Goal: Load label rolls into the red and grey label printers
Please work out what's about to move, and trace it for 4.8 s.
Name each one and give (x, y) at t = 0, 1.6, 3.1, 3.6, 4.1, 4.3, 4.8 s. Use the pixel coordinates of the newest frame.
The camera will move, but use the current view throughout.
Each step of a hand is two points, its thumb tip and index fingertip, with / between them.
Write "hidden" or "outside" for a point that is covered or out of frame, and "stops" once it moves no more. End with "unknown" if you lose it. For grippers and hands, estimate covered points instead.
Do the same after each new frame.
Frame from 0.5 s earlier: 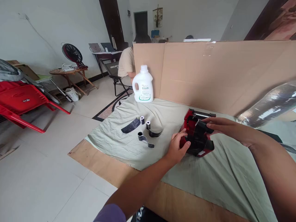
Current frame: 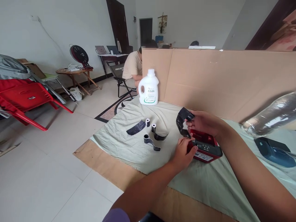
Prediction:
red and black label printer: (204, 147) hidden (212, 140) (210, 138) (211, 140) (210, 142) (208, 141)
black label roll with white core: (186, 118) (145, 111) (149, 115) stops
black label roll with white core: (154, 129) (154, 129) (198, 141) (197, 137) (203, 144) (202, 145) hidden
right hand: (189, 112)/(188, 117) (146, 114)/(147, 110) (203, 141)/(200, 138) (205, 138)/(199, 134) (224, 123)/(221, 122) (222, 125)/(215, 124) (217, 142)/(216, 131)

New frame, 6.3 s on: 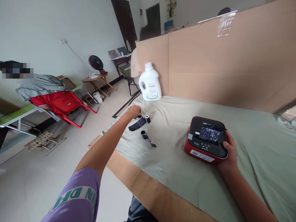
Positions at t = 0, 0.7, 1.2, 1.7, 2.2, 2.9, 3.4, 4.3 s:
red and black label printer: (206, 140) (208, 141) (164, 102) (151, 103) stops
dark grey label printer: hidden hidden hidden hidden hidden outside (283, 138) (203, 138)
black label roll with white core: (139, 113) (135, 118) stops
left hand: (141, 115)/(141, 112) (196, 135)/(196, 132) (153, 98)/(156, 100) (144, 100)/(145, 101) (136, 99)/(139, 96) (217, 205)/(227, 185) (219, 206)/(227, 185) unknown
right hand: (220, 141)/(223, 129) (212, 160)/(219, 138) (161, 110)/(169, 94) (151, 107)/(155, 98) (181, 122)/(182, 110) outside (266, 138)/outside (211, 134)/(217, 132)

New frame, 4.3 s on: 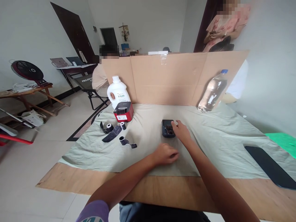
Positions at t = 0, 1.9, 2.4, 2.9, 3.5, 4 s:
right hand: (172, 123)/(174, 121) (168, 135)/(172, 126) (168, 135)/(172, 126) unknown

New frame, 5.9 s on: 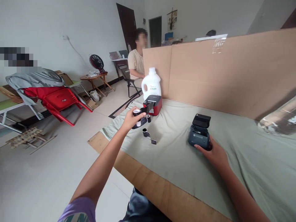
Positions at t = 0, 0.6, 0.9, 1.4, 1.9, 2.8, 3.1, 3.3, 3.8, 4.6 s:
thin black label roll: (146, 133) (146, 133) (146, 133) (146, 133) (146, 133) (192, 130) (197, 129) (198, 129) (199, 128) hidden
thick black label roll with white core: (137, 113) (133, 122) (134, 127) (135, 127) (136, 126) (134, 128) stops
left hand: (146, 113)/(139, 114) (139, 121)/(136, 120) (137, 121)/(134, 119) (137, 127)/(136, 126) (139, 128)/(138, 123) (198, 132)/(194, 123) (200, 130)/(195, 122) (198, 128)/(193, 120) (194, 135)/(201, 134) (194, 141)/(199, 138)

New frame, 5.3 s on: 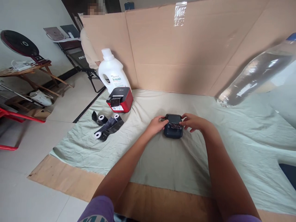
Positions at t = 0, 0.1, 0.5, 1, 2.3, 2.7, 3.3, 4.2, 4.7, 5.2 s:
red and black label printer: (120, 100) (120, 100) (120, 100) (120, 100) (121, 101) (124, 100) (172, 128) (171, 132) (171, 132) (172, 129)
dark grey label printer: (173, 126) (173, 127) (175, 128) (229, 116) (238, 119) stops
left hand: (168, 121)/(166, 119) (168, 121)/(166, 119) (176, 124)/(174, 129) (238, 115)/(227, 120) (108, 93)/(106, 93) (114, 95)/(118, 97) (165, 142)/(160, 120) (164, 145)/(160, 134) (164, 145)/(158, 136) (163, 143)/(159, 135)
right hand: (178, 125)/(179, 121) (178, 125)/(179, 120) (185, 130)/(183, 121) (245, 121)/(246, 112) (129, 109)/(130, 99) unknown

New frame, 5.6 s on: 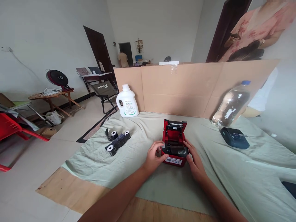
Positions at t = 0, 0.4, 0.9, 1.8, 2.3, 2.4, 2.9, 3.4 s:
left hand: (167, 154)/(165, 146) (168, 154)/(165, 146) (165, 153)/(170, 150) (165, 153)/(170, 150) stops
right hand: (186, 154)/(183, 142) (187, 153)/(182, 142) (182, 138)/(178, 140) (176, 144)/(172, 143) stops

